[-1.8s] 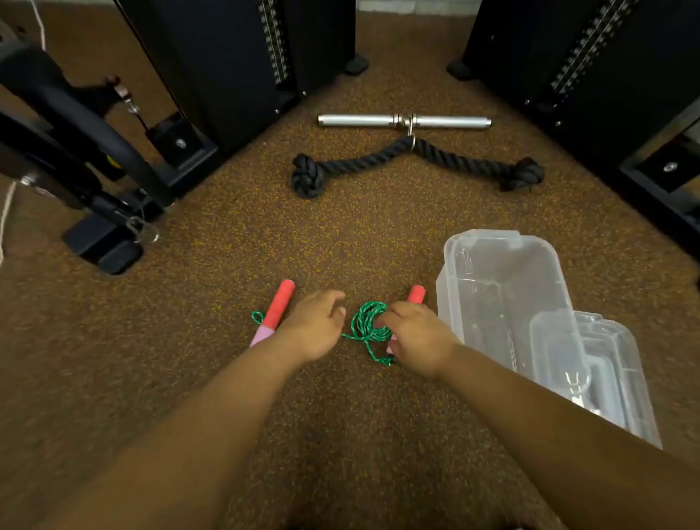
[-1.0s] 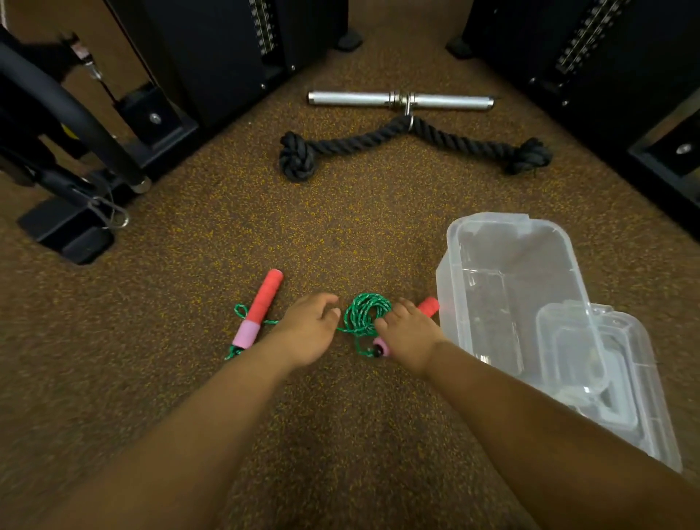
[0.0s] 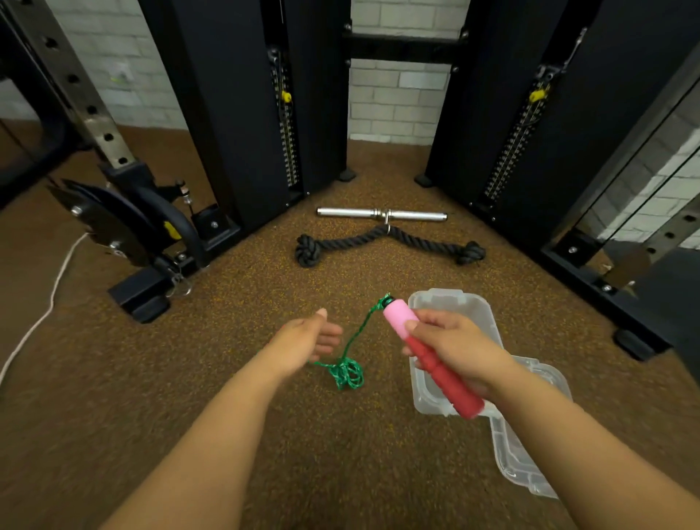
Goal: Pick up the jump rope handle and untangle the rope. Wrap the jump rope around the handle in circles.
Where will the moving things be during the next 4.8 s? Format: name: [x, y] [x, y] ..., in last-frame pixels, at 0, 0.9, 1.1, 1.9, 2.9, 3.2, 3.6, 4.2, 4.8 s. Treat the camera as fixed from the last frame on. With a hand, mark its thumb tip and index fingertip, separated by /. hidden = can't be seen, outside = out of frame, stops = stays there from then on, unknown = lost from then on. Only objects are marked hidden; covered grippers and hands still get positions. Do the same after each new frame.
green jump rope with red and pink handles: [396, 315] [365, 360] [366, 381] [386, 419] [355, 345] [359, 368] [350, 387] [346, 377] [359, 358]
left hand: [324, 311]/[345, 332] [340, 272]/[400, 301] [353, 276]/[402, 291] [442, 325]/[478, 379] [336, 265]/[381, 273] [382, 286]/[413, 316] [421, 315]/[407, 358] [374, 268]/[350, 309] [346, 252]/[390, 286]
right hand: [406, 326]/[396, 318] [386, 373]/[358, 365] [386, 398]/[362, 393] [403, 342]/[408, 369] [377, 367]/[384, 382] [402, 334]/[400, 350] [420, 300]/[423, 323] [445, 283]/[423, 289] [400, 329]/[388, 339]

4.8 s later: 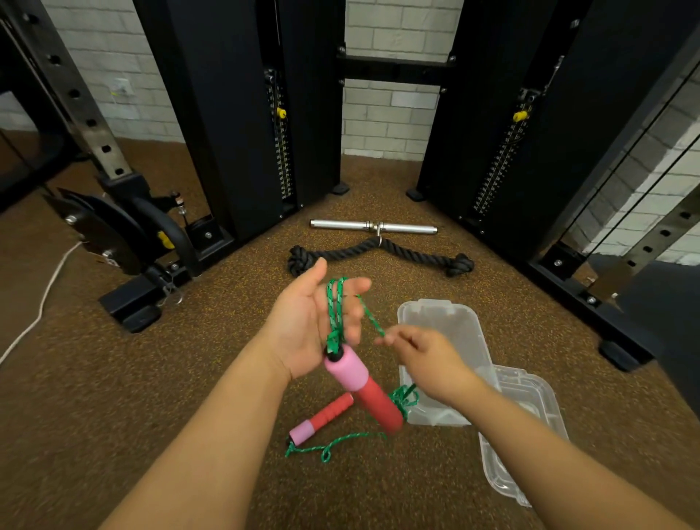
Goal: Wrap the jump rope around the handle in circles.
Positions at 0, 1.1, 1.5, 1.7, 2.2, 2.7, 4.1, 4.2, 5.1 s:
green jump rope with red and pink handles: [343, 363] [348, 373] [358, 365] [359, 354] [424, 389] [355, 366] [355, 382] [353, 385] [356, 323]
left hand: [332, 260]/[372, 293] [365, 273]/[351, 311] [356, 264]/[355, 295] [342, 263]/[381, 268] [392, 296]/[400, 343] [366, 258]/[355, 305] [376, 266]/[373, 323] [359, 259]/[369, 323] [351, 262]/[381, 276]
right hand: [385, 335]/[373, 345] [399, 308]/[380, 317] [401, 310]/[390, 334] [388, 335]/[384, 356] [399, 320]/[399, 347] [386, 388]/[376, 383] [379, 351]/[370, 349] [386, 341]/[391, 353] [374, 361]/[395, 375]

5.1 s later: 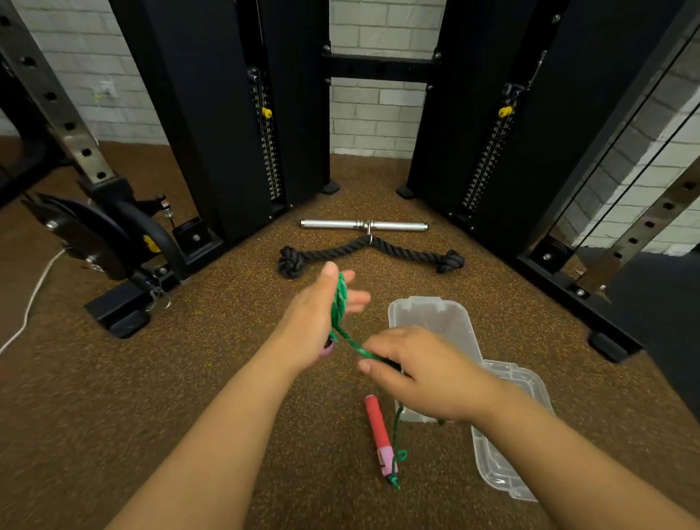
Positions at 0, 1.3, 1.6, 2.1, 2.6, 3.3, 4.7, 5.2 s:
green jump rope with red and pink handles: [339, 322] [382, 346] [374, 347] [332, 350] [328, 347] [371, 334] [314, 341] [328, 354]
left hand: [332, 261]/[364, 274] [400, 308]/[391, 318] [386, 290]/[390, 313] [362, 267]/[380, 284] [346, 265]/[356, 283] [373, 281]/[379, 304] [327, 256]/[339, 276] [365, 278]/[371, 303]
right hand: [356, 360]/[379, 373] [387, 312]/[372, 310] [386, 313]/[377, 318] [403, 329]/[386, 316] [402, 339]/[393, 320] [390, 330]/[381, 300] [451, 336]/[452, 331] [400, 304]/[383, 306]

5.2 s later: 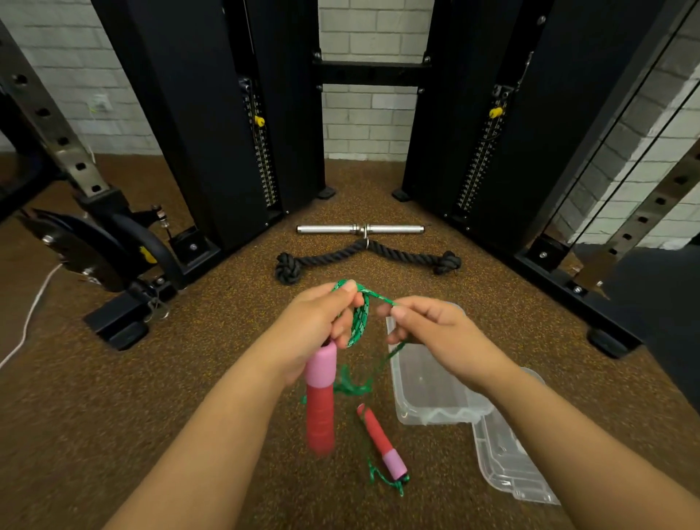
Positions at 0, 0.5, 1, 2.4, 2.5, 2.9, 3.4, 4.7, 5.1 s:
green jump rope with red and pink handles: [323, 361] [339, 349] [350, 351] [317, 343] [317, 339] [335, 367] [342, 355] [364, 325] [343, 323]
left hand: [357, 284]/[363, 308] [340, 268]/[376, 272] [368, 290]/[381, 334] [302, 269]/[308, 278] [297, 264]/[304, 275] [359, 290]/[364, 311] [337, 268]/[357, 282] [353, 288]/[358, 314] [323, 275]/[332, 300]
right hand: [393, 309]/[376, 311] [365, 348]/[382, 368] [392, 301]/[385, 321] [415, 318]/[411, 301] [421, 328]/[412, 318] [380, 324]/[374, 285] [381, 326]/[374, 343] [397, 320]/[387, 315] [413, 367]/[408, 362]

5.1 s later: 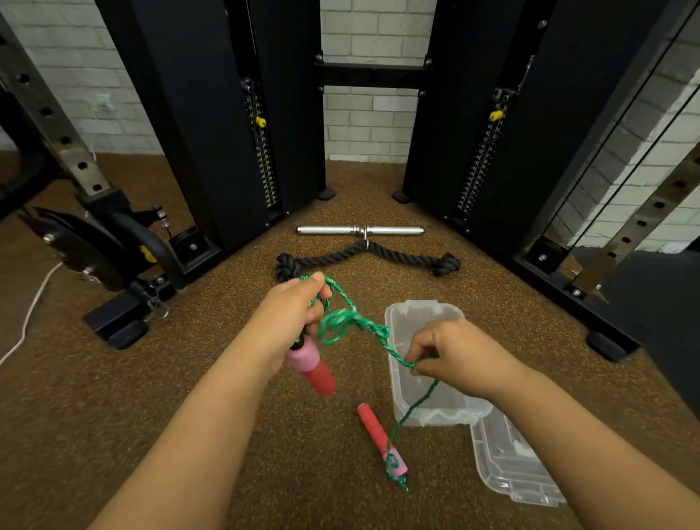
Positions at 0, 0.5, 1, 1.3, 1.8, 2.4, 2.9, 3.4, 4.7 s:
green jump rope with red and pink handles: [341, 323] [331, 367] [335, 366] [387, 333] [398, 346] [307, 350] [330, 363] [340, 356] [369, 327]
left hand: [322, 276]/[331, 301] [361, 292]/[364, 318] [355, 285]/[360, 314] [301, 271]/[310, 294] [302, 269]/[315, 293] [310, 271]/[318, 294] [346, 284]/[351, 309] [332, 270]/[349, 291] [377, 320]/[367, 343]
right hand: [411, 368]/[406, 363] [374, 333]/[376, 276] [349, 348]/[354, 311] [399, 324]/[371, 320] [396, 308]/[390, 297] [428, 341]/[398, 319] [405, 338]/[386, 294] [382, 317]/[364, 326] [403, 281]/[387, 310]

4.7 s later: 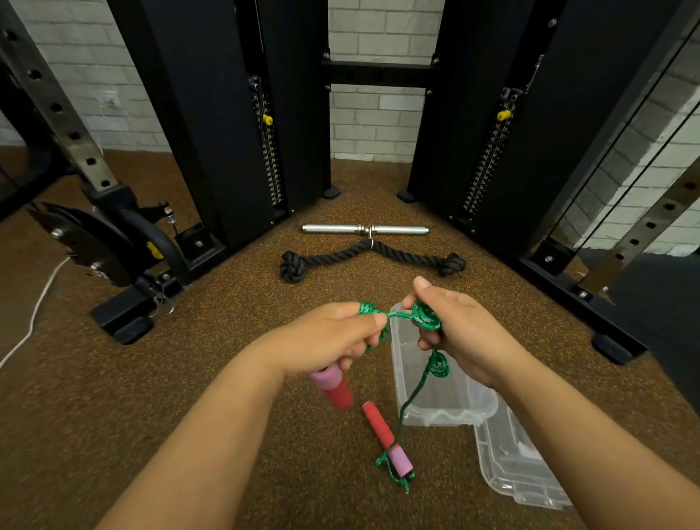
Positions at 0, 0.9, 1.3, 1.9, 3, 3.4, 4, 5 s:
green jump rope with red and pink handles: [377, 326] [388, 327] [394, 321] [340, 311] [341, 368] [348, 327] [358, 366] [333, 317]
left hand: [386, 318]/[375, 341] [343, 280]/[340, 302] [339, 279]/[338, 300] [337, 284]/[337, 304] [365, 288]/[363, 309] [331, 256]/[381, 270] [403, 347]/[386, 375] [322, 260]/[358, 264]
right hand: [411, 279]/[395, 309] [394, 318]/[388, 293] [397, 326]/[398, 325] [430, 304]/[430, 260] [383, 308]/[364, 302] [373, 339]/[380, 345] [396, 291]/[400, 320] [373, 341]/[365, 357]

